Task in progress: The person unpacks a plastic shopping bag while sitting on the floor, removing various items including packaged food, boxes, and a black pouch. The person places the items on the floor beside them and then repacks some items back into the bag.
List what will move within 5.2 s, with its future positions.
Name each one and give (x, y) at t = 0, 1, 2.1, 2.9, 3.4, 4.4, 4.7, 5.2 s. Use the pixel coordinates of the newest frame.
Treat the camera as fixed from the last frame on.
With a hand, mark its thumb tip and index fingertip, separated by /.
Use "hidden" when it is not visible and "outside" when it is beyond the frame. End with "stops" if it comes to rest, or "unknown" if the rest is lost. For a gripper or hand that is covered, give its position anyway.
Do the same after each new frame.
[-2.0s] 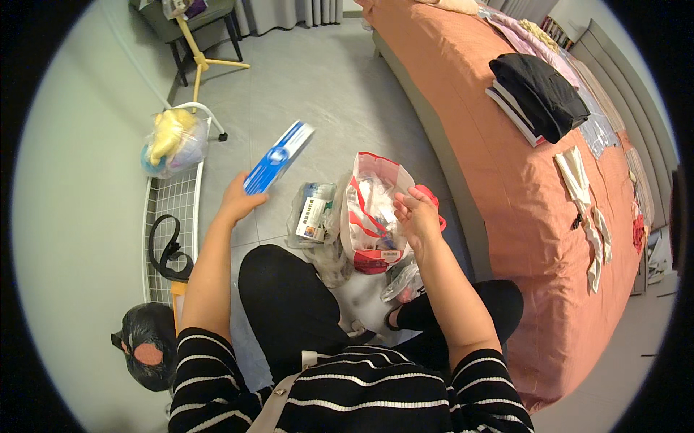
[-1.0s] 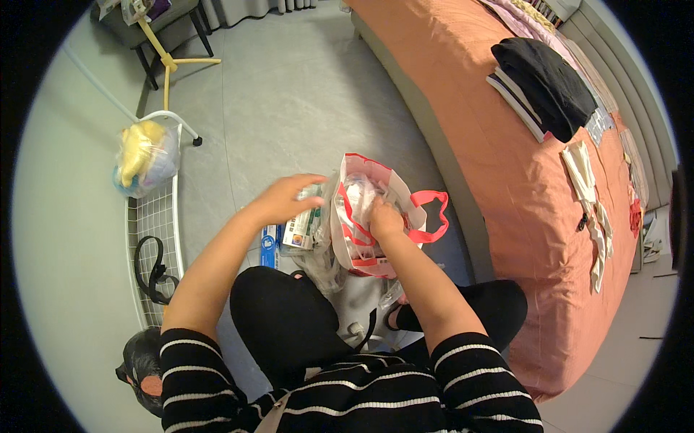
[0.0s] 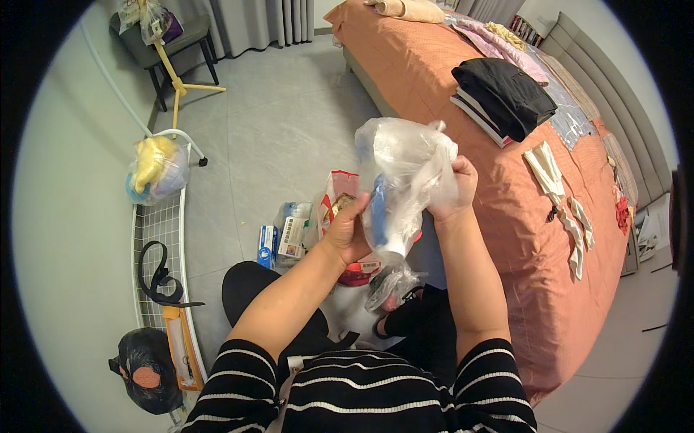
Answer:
clear plastic bag of blue and white packets: (403, 186) (357, 201) (339, 216) (318, 236) (296, 221) (267, 234) (249, 219) (249, 219)
white parcel with shipping label: (345, 239) (345, 239) (345, 239) (345, 239) (345, 239) (345, 239) (345, 239) (332, 234)
left hand: (371, 193)/(394, 191) (303, 187)/(351, 189) (324, 187)/(333, 177) (305, 221)/(298, 221) (274, 205)/(273, 201) (292, 249)/(285, 239) (338, 220)/(333, 202) (307, 237)/(303, 230)
right hand: (453, 159)/(428, 135) (309, 238)/(315, 228) (362, 239)/(371, 198) (346, 253)/(341, 236) (332, 223)/(322, 211) (379, 218)/(373, 211) (377, 233)/(374, 230) (332, 247)/(348, 246)

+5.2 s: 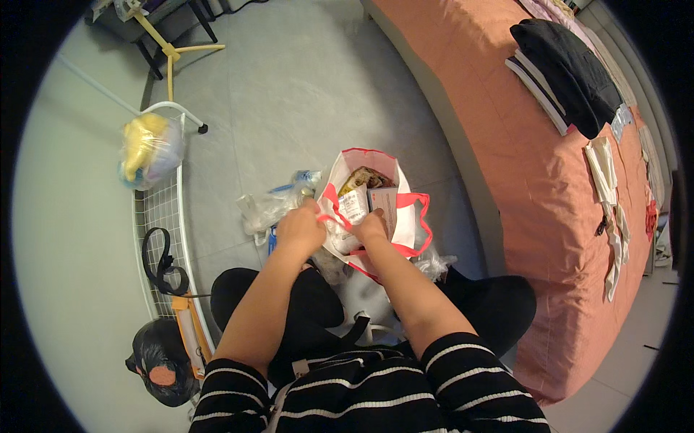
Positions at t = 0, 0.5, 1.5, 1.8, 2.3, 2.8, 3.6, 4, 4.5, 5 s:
red and white shopping bag: (369, 211) (372, 221) (374, 236) (374, 236) (378, 210) (357, 247) stops
white parcel with shipping label: (351, 209) (373, 176) (361, 154) (330, 192) (293, 149) (356, 148) (331, 175) (350, 178) stops
small wad of whitish plastic: (343, 239) (335, 194) (307, 180) (306, 174) (304, 165) (302, 154) (287, 207) (298, 199) (309, 220) (309, 221)
left hand: (321, 224)/(316, 214) (306, 179)/(274, 147) (297, 172)/(309, 158) (300, 169)/(329, 167) (285, 173)/(287, 148) (351, 198)/(349, 164) (306, 163)/(305, 152) (311, 158)/(303, 153) (343, 189)/(342, 172) (343, 190)/(343, 174)
right hand: (351, 225)/(370, 223) (383, 198)/(387, 190) (372, 187)/(382, 166) (379, 191)/(370, 187) (366, 194)/(370, 185) (376, 149)/(384, 137) (397, 172)/(381, 159) (376, 203)/(373, 174) (361, 215)/(359, 184) (360, 216)/(357, 185)

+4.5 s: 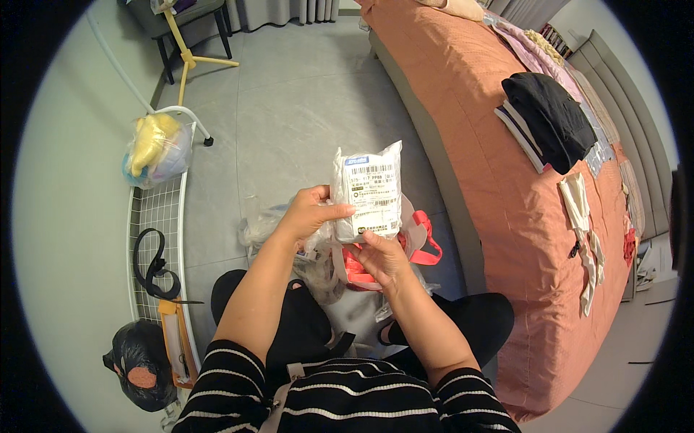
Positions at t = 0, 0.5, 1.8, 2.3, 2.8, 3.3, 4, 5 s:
red and white shopping bag: (382, 249) (382, 249) (382, 249) (382, 249) (382, 249) (382, 249) (382, 249) (376, 226)
white parcel with shipping label: (368, 193) (368, 194) (365, 195) (364, 195) (360, 195) (360, 196) (324, 180) (303, 230)
small wad of whitish plastic: (318, 235) (318, 235) (315, 232) (313, 232) (313, 230) (312, 231) (289, 217) hidden
left hand: (352, 209)/(350, 196) (352, 210)/(351, 198) (347, 208)/(347, 198) (347, 208)/(347, 198) (344, 204)/(346, 200) (344, 203)/(346, 200) (311, 186)/(311, 187) (348, 260)/(341, 249)
right hand: (365, 233)/(363, 208) (366, 234)/(361, 208) (359, 234)/(358, 212) (359, 233)/(356, 211) (358, 231)/(356, 213) (356, 231)/(355, 214) (371, 234)/(377, 214) (369, 245)/(399, 237)

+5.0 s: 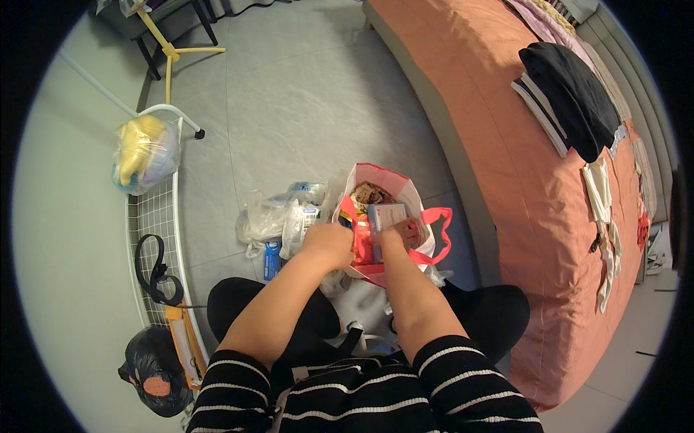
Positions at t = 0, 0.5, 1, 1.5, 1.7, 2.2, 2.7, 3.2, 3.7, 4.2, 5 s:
red and white shopping bag: (380, 224) (384, 238) (408, 270) stops
light blue and white medicine box: (388, 220) (390, 227) (382, 250) (372, 242) (370, 243) (380, 257) (383, 258) (383, 246) (379, 243) (386, 249) (380, 250)
left hand: (352, 256)/(344, 243) (365, 241)/(352, 216) (372, 221)/(377, 204) (343, 187)/(374, 199) (335, 185)/(374, 197) (336, 192)/(382, 197) (352, 198)/(394, 204) (341, 190)/(386, 191) (339, 188)/(385, 189) (351, 192)/(393, 197) (334, 190)/(385, 186)
right hand: (375, 232)/(407, 221) (391, 215)/(380, 218) (389, 250)/(384, 210) (400, 256)/(402, 246) (392, 264)/(402, 252) (366, 283)/(374, 279) (375, 277)/(382, 274) (393, 271)/(401, 264) (392, 277)/(391, 270) (383, 280)/(381, 265) (388, 279)/(399, 273)

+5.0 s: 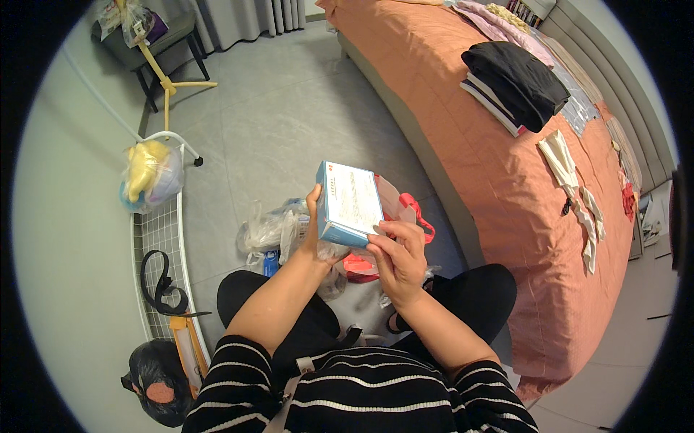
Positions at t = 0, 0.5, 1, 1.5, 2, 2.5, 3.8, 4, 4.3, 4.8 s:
red and white shopping bag: (374, 224) (374, 224) (374, 224) (374, 224) (374, 224) (366, 218) (381, 229) (386, 233) (378, 238) (379, 239)
small wad of whitish plastic: (331, 250) (335, 241) (339, 233) (332, 232) (286, 205) hidden hidden hidden hidden hidden
light blue and white medicine box: (350, 205) (342, 198) (377, 192) (381, 201) (321, 166) (275, 224) (274, 210) stops
red box with barcode: hidden hidden (373, 261) (373, 261) (373, 261) (373, 261) (373, 261) (373, 261) (374, 265) (378, 207)
red plastic bag bundle: hidden hidden (371, 233) (371, 233) (371, 233) (371, 233) (382, 234) (388, 239) (380, 241) (380, 241)
left hand: (319, 183)/(359, 177) (310, 181)/(355, 173) (347, 187)/(336, 173) (351, 199)/(348, 182) (287, 174)/(286, 165) (259, 236)/(262, 237) (324, 245)/(321, 242) (330, 254)/(326, 250) (340, 271)/(331, 262) (335, 270)/(333, 264)
right hand: (368, 247)/(374, 237) (361, 248)/(364, 235) (383, 225)/(392, 200) (413, 194)/(411, 192) (412, 178)/(399, 180) (383, 218)/(381, 215) (365, 244)/(382, 237) (372, 247)/(387, 240) (381, 284)/(381, 265) (387, 244)/(384, 237)

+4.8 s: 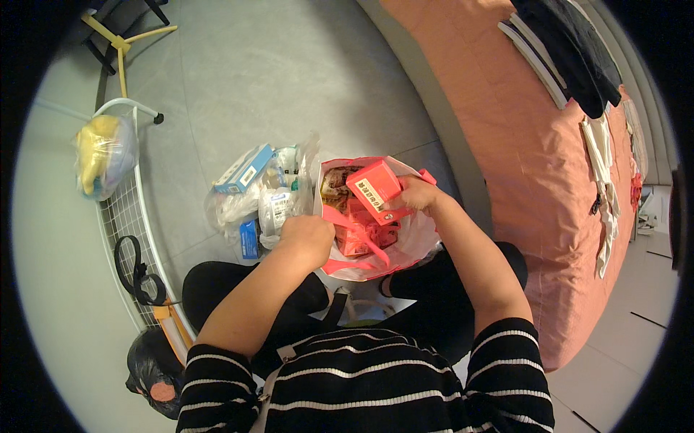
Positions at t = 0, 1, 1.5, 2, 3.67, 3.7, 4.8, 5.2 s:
red and white shopping bag: (375, 219) (372, 216) (365, 219) (370, 216) (359, 172) (358, 170) (370, 170) (385, 188)
light blue and white medicine box: (244, 169) (244, 169) (244, 169) (244, 169) (244, 169) (244, 169) (234, 149) (307, 141)
red box with barcode: (378, 192) (378, 218) (378, 234) stops
clear plastic bag with dark green and red items: hidden hidden hidden hidden (475, 154) (474, 151) (391, 256) (391, 256)
yellow and brown snack packet: (336, 187) (341, 219) (345, 211) stops
red plastic bag bundle: (365, 229) (365, 229) (375, 198) (374, 198) (378, 188) stops
left hand: (320, 249)/(316, 241) (321, 241)/(320, 239) (328, 236)/(326, 239) (324, 235)/(324, 236) (345, 216)/(337, 194) (337, 212)/(329, 190) (221, 164)/(210, 163) (268, 162)/(254, 133)
right hand: (383, 211)/(379, 199) (352, 229)/(348, 218) (339, 208)/(343, 189) (358, 218)/(366, 206) (491, 168)/(498, 153) (491, 167)/(497, 153) (458, 166)/(481, 146) (349, 141)/(368, 91)

